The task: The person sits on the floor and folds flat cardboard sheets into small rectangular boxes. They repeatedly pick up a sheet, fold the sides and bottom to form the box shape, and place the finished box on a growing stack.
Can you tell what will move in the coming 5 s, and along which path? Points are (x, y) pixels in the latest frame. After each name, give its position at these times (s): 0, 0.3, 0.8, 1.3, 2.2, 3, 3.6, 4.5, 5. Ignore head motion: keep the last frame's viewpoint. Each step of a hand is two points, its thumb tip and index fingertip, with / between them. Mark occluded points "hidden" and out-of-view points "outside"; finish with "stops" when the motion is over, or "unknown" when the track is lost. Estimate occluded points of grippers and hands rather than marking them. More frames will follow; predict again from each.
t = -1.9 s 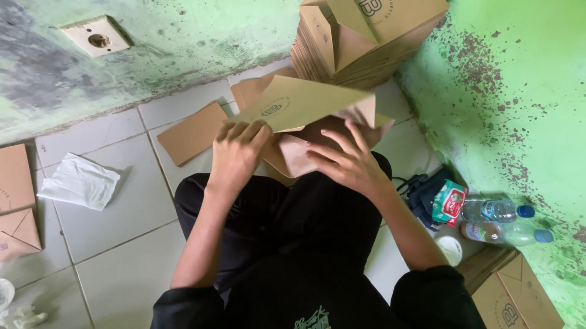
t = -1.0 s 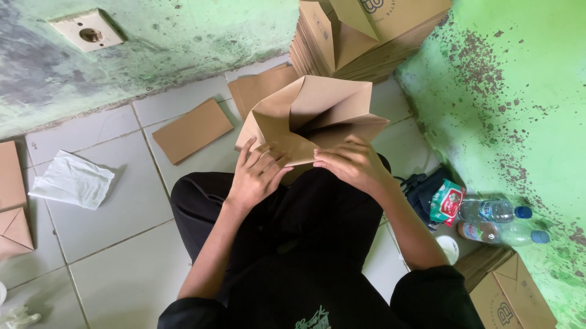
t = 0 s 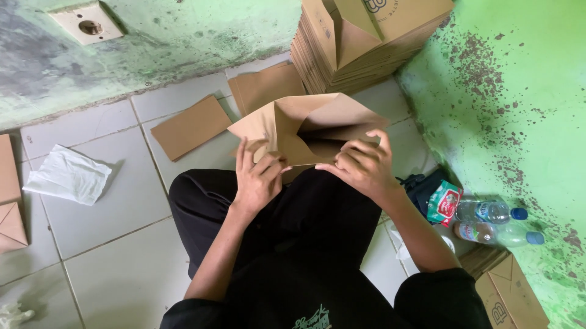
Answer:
brown paper bag: (307, 128) (302, 139) (303, 123) (320, 106) (313, 123) (304, 111) (299, 112) (300, 106) (308, 101)
left hand: (290, 163)/(284, 166) (273, 150)/(275, 154) (288, 144)/(272, 114) (313, 160)/(307, 161) (287, 153)/(280, 146) (295, 155)/(280, 144) (286, 166)/(281, 156) (289, 163)/(288, 163) (289, 161)/(288, 161)
right hand: (320, 162)/(345, 167) (324, 201)/(348, 176) (348, 166)/(321, 161) (330, 153)/(325, 156) (335, 171)/(362, 164) (329, 145)/(325, 117) (320, 161)/(323, 151) (290, 165)/(295, 163) (292, 160)/(293, 160)

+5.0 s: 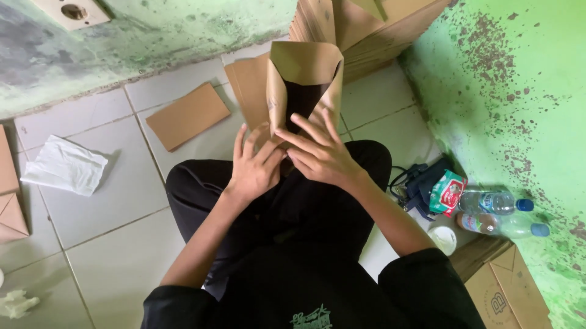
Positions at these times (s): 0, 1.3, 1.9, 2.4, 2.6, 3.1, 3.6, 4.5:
brown paper bag: (304, 91) (280, 99) (266, 95) (267, 92) (257, 90) (265, 94) (297, 104) (295, 111)
left hand: (285, 155)/(284, 155) (267, 143)/(274, 149) (272, 149)/(276, 152) (272, 150)/(278, 157) (265, 145)/(269, 154) (296, 170)/(276, 164) (254, 157)/(251, 148) (293, 159)/(293, 161)
right hand: (288, 154)/(289, 154) (333, 129)/(322, 130) (291, 150)/(288, 145) (289, 151)/(287, 155) (301, 143)/(302, 144) (308, 152)/(309, 161) (295, 169)/(296, 151) (302, 157)/(300, 154)

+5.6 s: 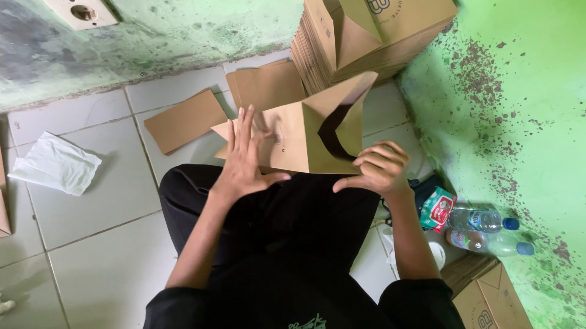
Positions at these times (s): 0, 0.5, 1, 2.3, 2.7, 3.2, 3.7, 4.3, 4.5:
brown paper bag: (302, 133) (296, 146) (291, 151) (284, 149) (285, 150) (284, 143) (264, 101) (278, 149) (266, 146)
left hand: (292, 178)/(272, 135) (309, 181)/(315, 138) (303, 185)/(315, 138) (298, 159)/(310, 148) (300, 158)/(306, 151) (308, 158)/(297, 155) (288, 199)/(288, 170) (278, 186)/(272, 156) (287, 178)/(282, 133)
right hand: (329, 185)/(363, 175) (324, 170)/(341, 159) (327, 159)/(324, 152) (308, 182)/(324, 132) (316, 162)/(327, 170) (315, 159)/(311, 160) (361, 119)/(355, 104) (364, 119)/(355, 107) (325, 151)/(326, 136)

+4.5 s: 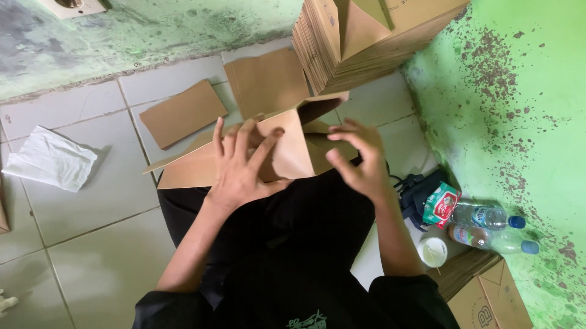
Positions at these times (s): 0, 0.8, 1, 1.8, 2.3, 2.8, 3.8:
brown paper bag: (266, 146) (260, 154) (260, 153) (257, 158) (256, 159) (261, 162) (248, 116)
left hand: (287, 179)/(282, 133) (296, 181)/(299, 128) (297, 177)/(296, 129) (300, 179)/(300, 141) (289, 182)/(297, 142) (296, 171)/(309, 151) (300, 147)/(294, 121)
right hand: (328, 152)/(330, 136) (305, 156)/(303, 158) (306, 155)/(301, 153) (305, 160)/(322, 178) (298, 194)/(302, 164) (307, 161)/(323, 172) (325, 127)/(320, 133)

